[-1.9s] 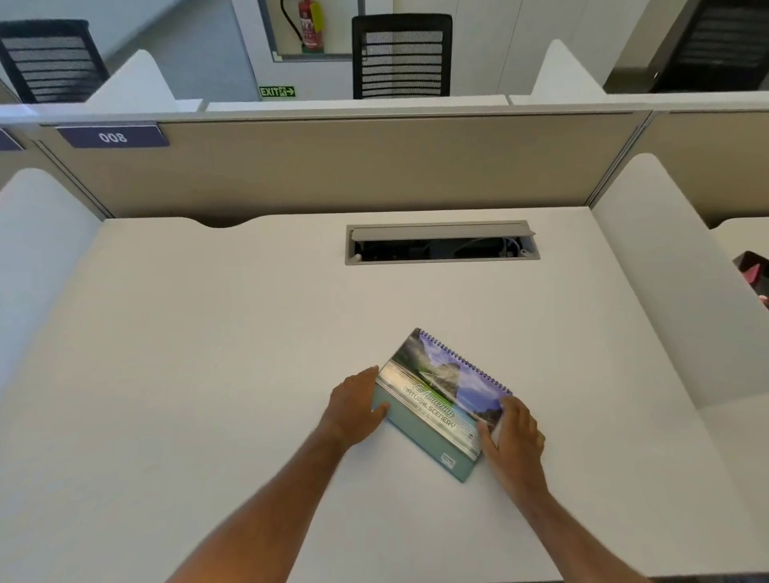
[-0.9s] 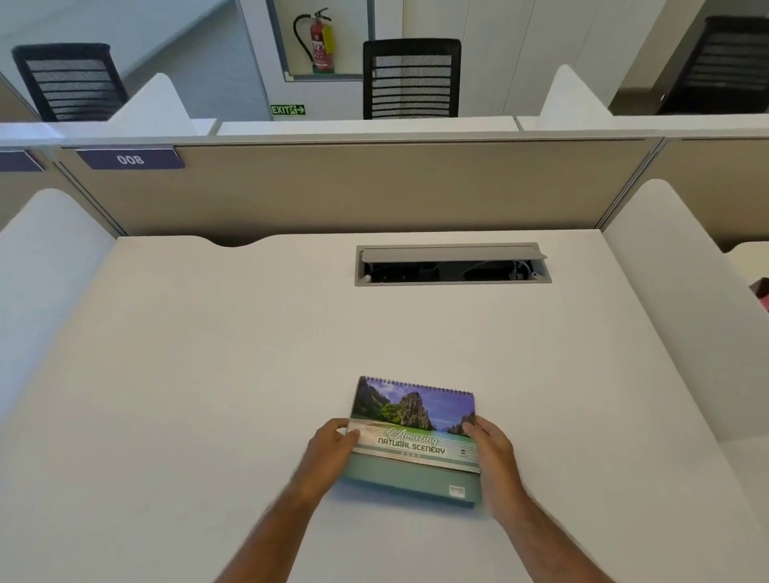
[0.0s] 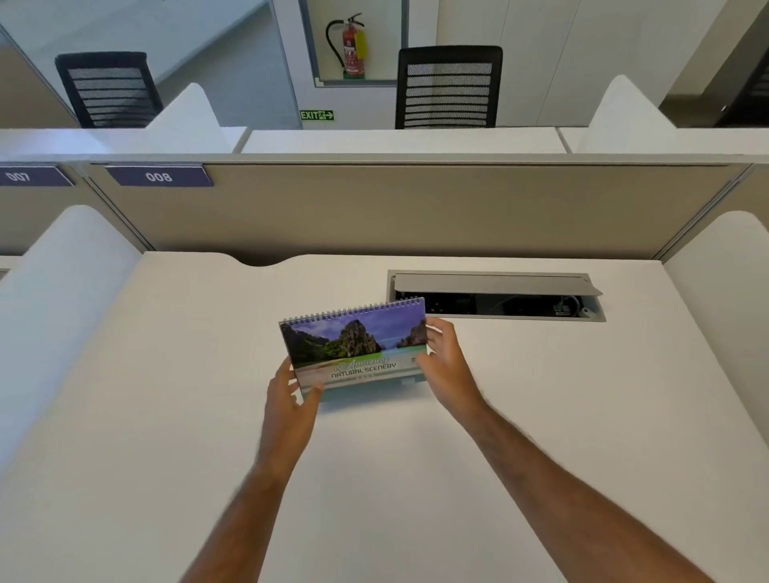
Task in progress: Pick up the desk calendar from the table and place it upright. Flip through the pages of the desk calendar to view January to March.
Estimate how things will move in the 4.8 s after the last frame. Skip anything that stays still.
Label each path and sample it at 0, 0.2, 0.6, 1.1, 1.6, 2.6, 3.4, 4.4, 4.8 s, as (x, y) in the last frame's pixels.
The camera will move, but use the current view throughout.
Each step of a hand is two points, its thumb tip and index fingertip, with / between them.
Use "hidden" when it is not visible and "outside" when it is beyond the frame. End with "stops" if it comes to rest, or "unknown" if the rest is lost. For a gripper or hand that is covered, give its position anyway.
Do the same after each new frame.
spiral-bound desk calendar: (357, 351) (339, 332) (326, 320) (326, 320) (329, 326) (327, 313) (328, 311) (329, 323) (327, 312)
left hand: (316, 382)/(296, 355) (311, 368)/(284, 338) (312, 355)/(273, 333) (294, 355)/(274, 350) (280, 357)/(290, 357) (227, 293)/(267, 296) (295, 344)/(287, 333) (281, 354)/(284, 345) (248, 322)/(276, 314)
right hand: (419, 359)/(419, 324) (401, 340)/(401, 308) (387, 324)/(383, 296) (384, 314)/(381, 292) (393, 283)/(377, 292) (407, 272)/(378, 287) stops

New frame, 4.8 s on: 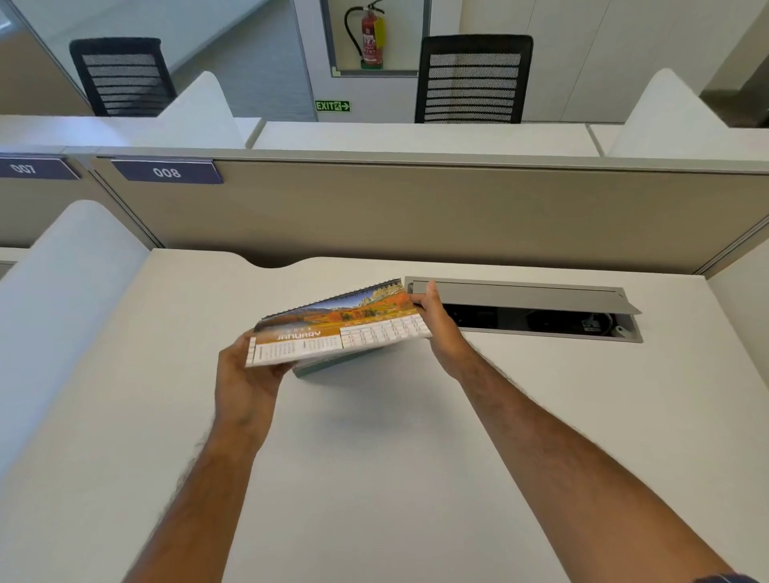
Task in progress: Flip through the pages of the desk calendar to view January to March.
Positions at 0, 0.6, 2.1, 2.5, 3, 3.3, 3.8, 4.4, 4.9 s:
left hand: (256, 340)/(287, 330) (249, 310)/(273, 305) (288, 367)/(287, 366) (285, 365)/(292, 358) (236, 310)/(261, 306) (241, 308)/(260, 305) (282, 356)/(278, 350) (296, 367)/(291, 366) (285, 364)/(294, 358)

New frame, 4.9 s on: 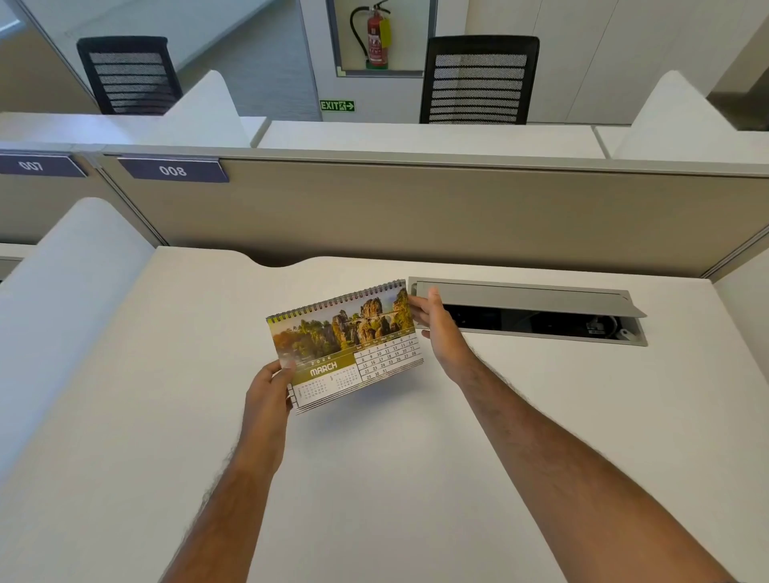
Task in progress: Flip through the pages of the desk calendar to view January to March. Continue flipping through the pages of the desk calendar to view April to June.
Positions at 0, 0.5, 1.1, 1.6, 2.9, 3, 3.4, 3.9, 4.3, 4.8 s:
left hand: (289, 363)/(298, 358) (235, 322)/(280, 314) (245, 313)/(277, 308) (295, 355)/(287, 341) (280, 363)/(296, 360) (262, 355)/(289, 349) (274, 315)/(270, 300) (272, 336)/(268, 328) (301, 359)/(286, 343) (301, 364)/(283, 347)

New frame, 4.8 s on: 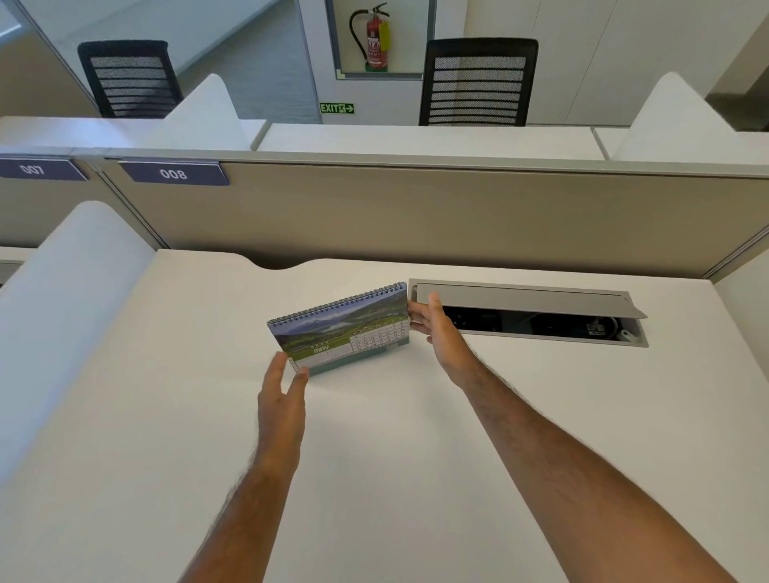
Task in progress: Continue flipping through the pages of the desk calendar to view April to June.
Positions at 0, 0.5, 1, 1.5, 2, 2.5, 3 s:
left hand: (302, 366)/(283, 349) (300, 371)/(280, 357) (290, 370)/(288, 371) (279, 364)/(288, 361) (247, 330)/(263, 311) (266, 324)/(279, 318) (268, 330)/(265, 317)

